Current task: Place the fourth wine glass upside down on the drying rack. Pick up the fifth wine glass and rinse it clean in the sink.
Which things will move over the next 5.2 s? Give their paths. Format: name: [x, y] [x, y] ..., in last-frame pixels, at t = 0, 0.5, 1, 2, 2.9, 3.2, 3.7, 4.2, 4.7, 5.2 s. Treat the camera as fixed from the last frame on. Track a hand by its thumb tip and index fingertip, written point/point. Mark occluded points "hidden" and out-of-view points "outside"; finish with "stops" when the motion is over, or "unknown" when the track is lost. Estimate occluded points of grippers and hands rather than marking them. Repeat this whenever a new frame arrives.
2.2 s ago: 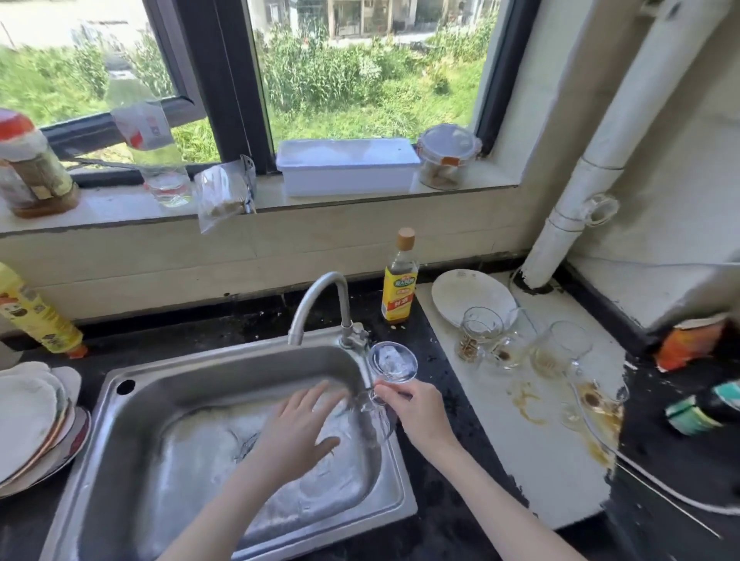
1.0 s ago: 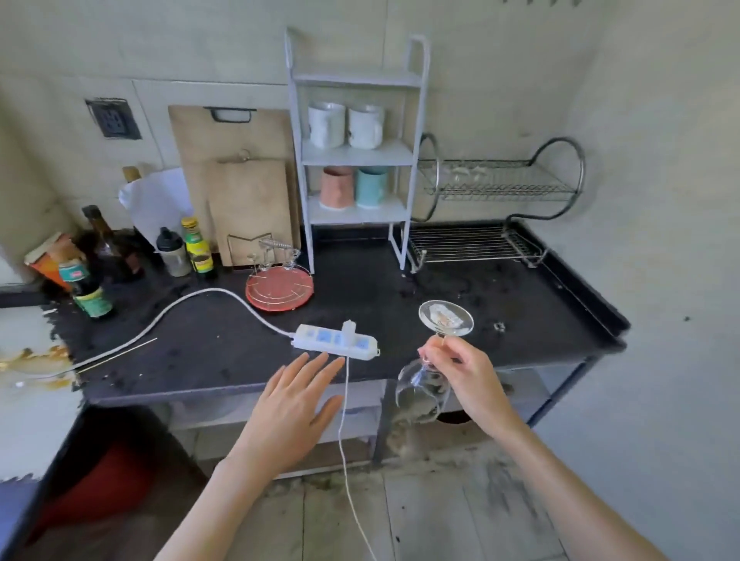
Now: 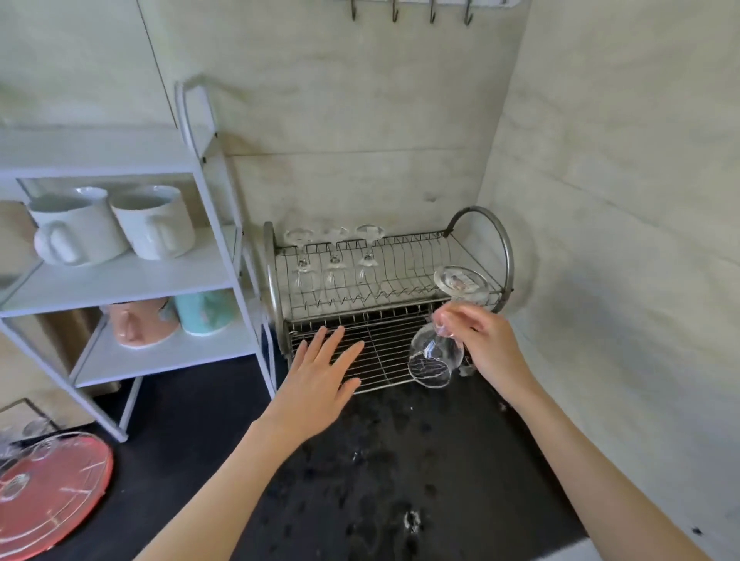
large wine glass: [444, 333] [418, 234] [407, 242] [418, 273] hidden hidden hidden hidden hidden hidden
left hand: [359, 372]/[363, 330] [360, 342]/[353, 310] [363, 340]/[357, 308] outside/[258, 536] unknown
right hand: [440, 316]/[432, 316] [406, 230]/[400, 229] [395, 242]/[392, 239] [318, 510]/[306, 446] unknown

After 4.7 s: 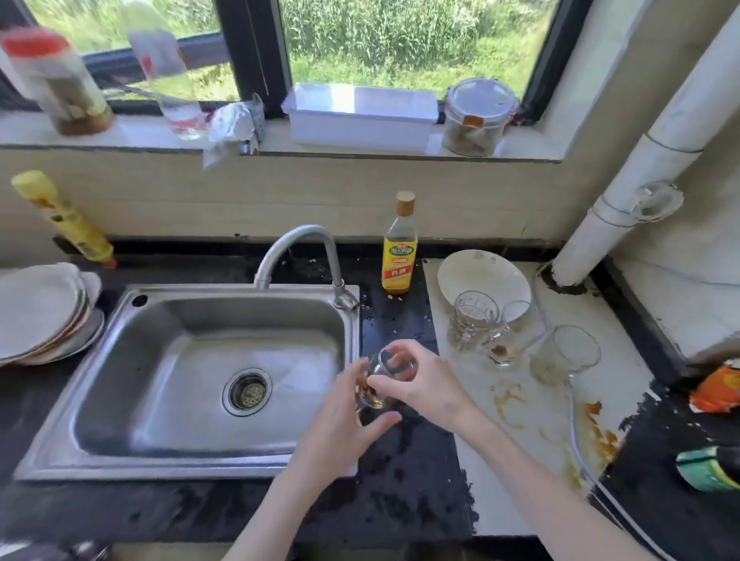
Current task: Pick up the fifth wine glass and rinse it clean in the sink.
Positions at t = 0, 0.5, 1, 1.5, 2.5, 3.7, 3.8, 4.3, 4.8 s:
small wine glass: [379, 382] [251, 361] [266, 354] [268, 364] [273, 387] [277, 350] [277, 348] [271, 371] [282, 371]
metal faucet handle: [349, 301] [349, 301] [343, 300] [342, 305] [318, 299] stops
left hand: [401, 413]/[377, 357] [237, 369]/[224, 335] [253, 349]/[245, 321] [261, 354]/[253, 327] [260, 352]/[265, 365] [252, 337]/[244, 312] [251, 336]/[244, 311] [250, 336]/[245, 350] [249, 351]/[247, 343]
right hand: [368, 378]/[381, 347] [240, 327]/[261, 317] [337, 299]/[356, 284] [327, 368]/[339, 338] [272, 354]/[269, 369] [272, 325]/[253, 322] [272, 325]/[253, 322] [255, 344]/[245, 355] [267, 336]/[261, 353]

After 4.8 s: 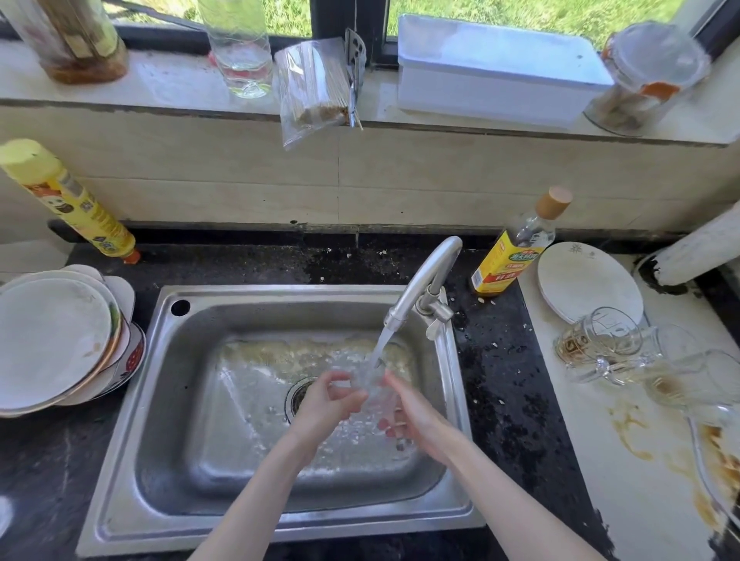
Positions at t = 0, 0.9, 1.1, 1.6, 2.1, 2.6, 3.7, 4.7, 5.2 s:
small wine glass: [372, 390] [379, 384] [382, 382] [390, 388] [376, 374] [380, 363] [383, 353] [398, 361] [396, 358]
left hand: [367, 391]/[355, 375] [378, 388]/[371, 384] [380, 403]/[367, 391] [381, 393]/[387, 381] [374, 369]/[374, 351] [382, 375]/[369, 361] [382, 377]/[388, 372] [367, 404]/[398, 389] [400, 383]/[387, 377]
right hand: [382, 368]/[368, 383] [373, 360]/[358, 368] [393, 341]/[354, 389] [392, 345]/[371, 394] [386, 340]/[356, 385] [388, 328]/[357, 368] [396, 329]/[362, 345] [406, 321]/[377, 349] [406, 322]/[362, 345]

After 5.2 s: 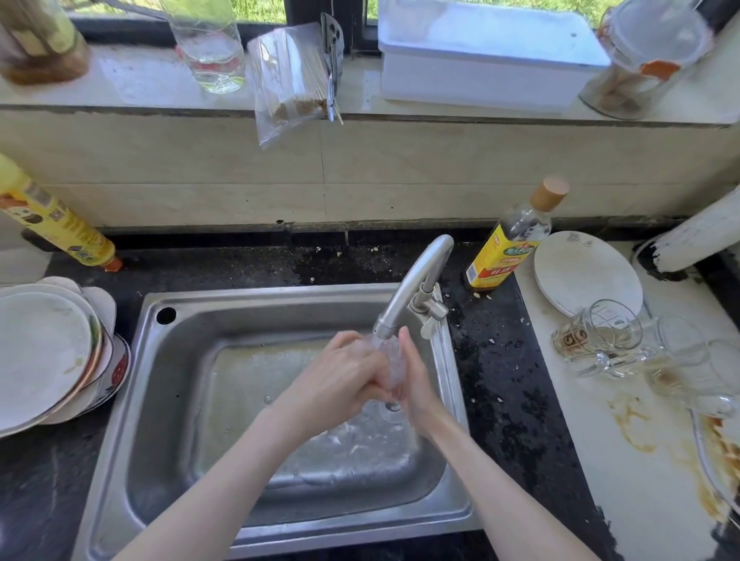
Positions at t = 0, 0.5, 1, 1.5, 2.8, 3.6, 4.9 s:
small wine glass: [387, 364] [384, 362] [380, 360] [368, 372] [335, 366] [335, 342] [364, 360]
left hand: [392, 390]/[378, 385] [372, 393]/[372, 386] [373, 388]/[366, 371] [349, 389]/[375, 399] [313, 353]/[312, 369] [351, 353]/[324, 312] [391, 380]/[371, 334]
right hand: [397, 326]/[353, 350] [392, 326]/[352, 358] [385, 327]/[354, 361] [381, 330]/[337, 368] [351, 361]/[345, 349] [357, 377]/[350, 379] [398, 375]/[380, 380]

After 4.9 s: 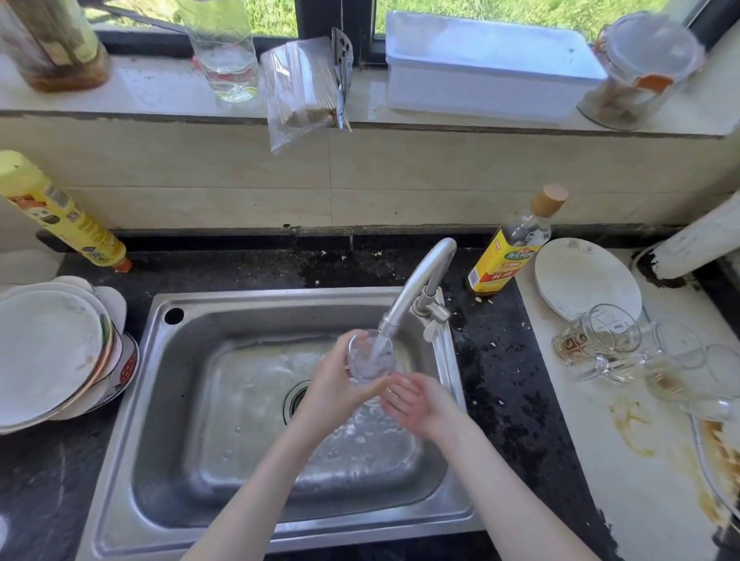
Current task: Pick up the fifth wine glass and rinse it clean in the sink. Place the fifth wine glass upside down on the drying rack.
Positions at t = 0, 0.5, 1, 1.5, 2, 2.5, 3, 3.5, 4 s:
small wine glass: [370, 359] [373, 358] [373, 360] [373, 343] [370, 354] [384, 374] [398, 370] [446, 387] outside
metal faucet handle: [436, 322] [437, 322] [437, 321] [444, 309] stops
left hand: [396, 379]/[377, 334] [391, 383]/[370, 339] [392, 384]/[371, 340] [390, 364]/[370, 322] [390, 371]/[368, 329] [387, 392]/[365, 351] [392, 401]/[370, 361] [399, 428]/[385, 386] outside/[453, 496]
right hand: [402, 376]/[385, 380] [436, 334]/[422, 340] [433, 333]/[419, 337] [466, 298]/[441, 310] [371, 366]/[364, 372] [413, 347]/[406, 352] [401, 353]/[398, 352] [441, 379]/[439, 382] outside

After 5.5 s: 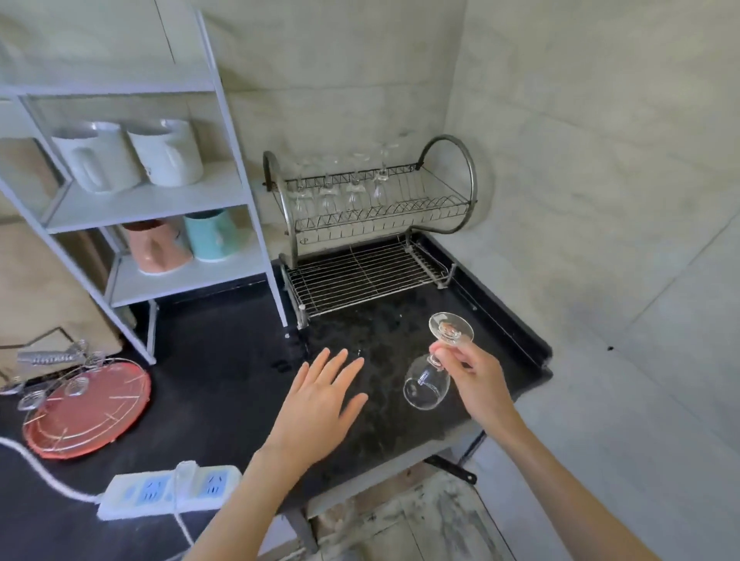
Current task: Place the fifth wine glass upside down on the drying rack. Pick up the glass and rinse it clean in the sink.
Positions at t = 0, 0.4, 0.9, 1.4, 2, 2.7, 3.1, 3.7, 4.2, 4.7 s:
small wine glass: [435, 364] [426, 205] [415, 162] [408, 171] [416, 160] hidden hidden hidden hidden hidden
left hand: [367, 391]/[364, 359] [365, 253]/[366, 231] [368, 239]/[360, 225] [368, 237]/[361, 221] [374, 227]/[365, 200] [239, 523]/[199, 507] outside unknown
right hand: [437, 350]/[428, 348] [430, 195]/[425, 197] [414, 152]/[412, 156] [407, 166]/[404, 168] [401, 192]/[400, 177] [256, 458]/[235, 420] outside outside outside outside

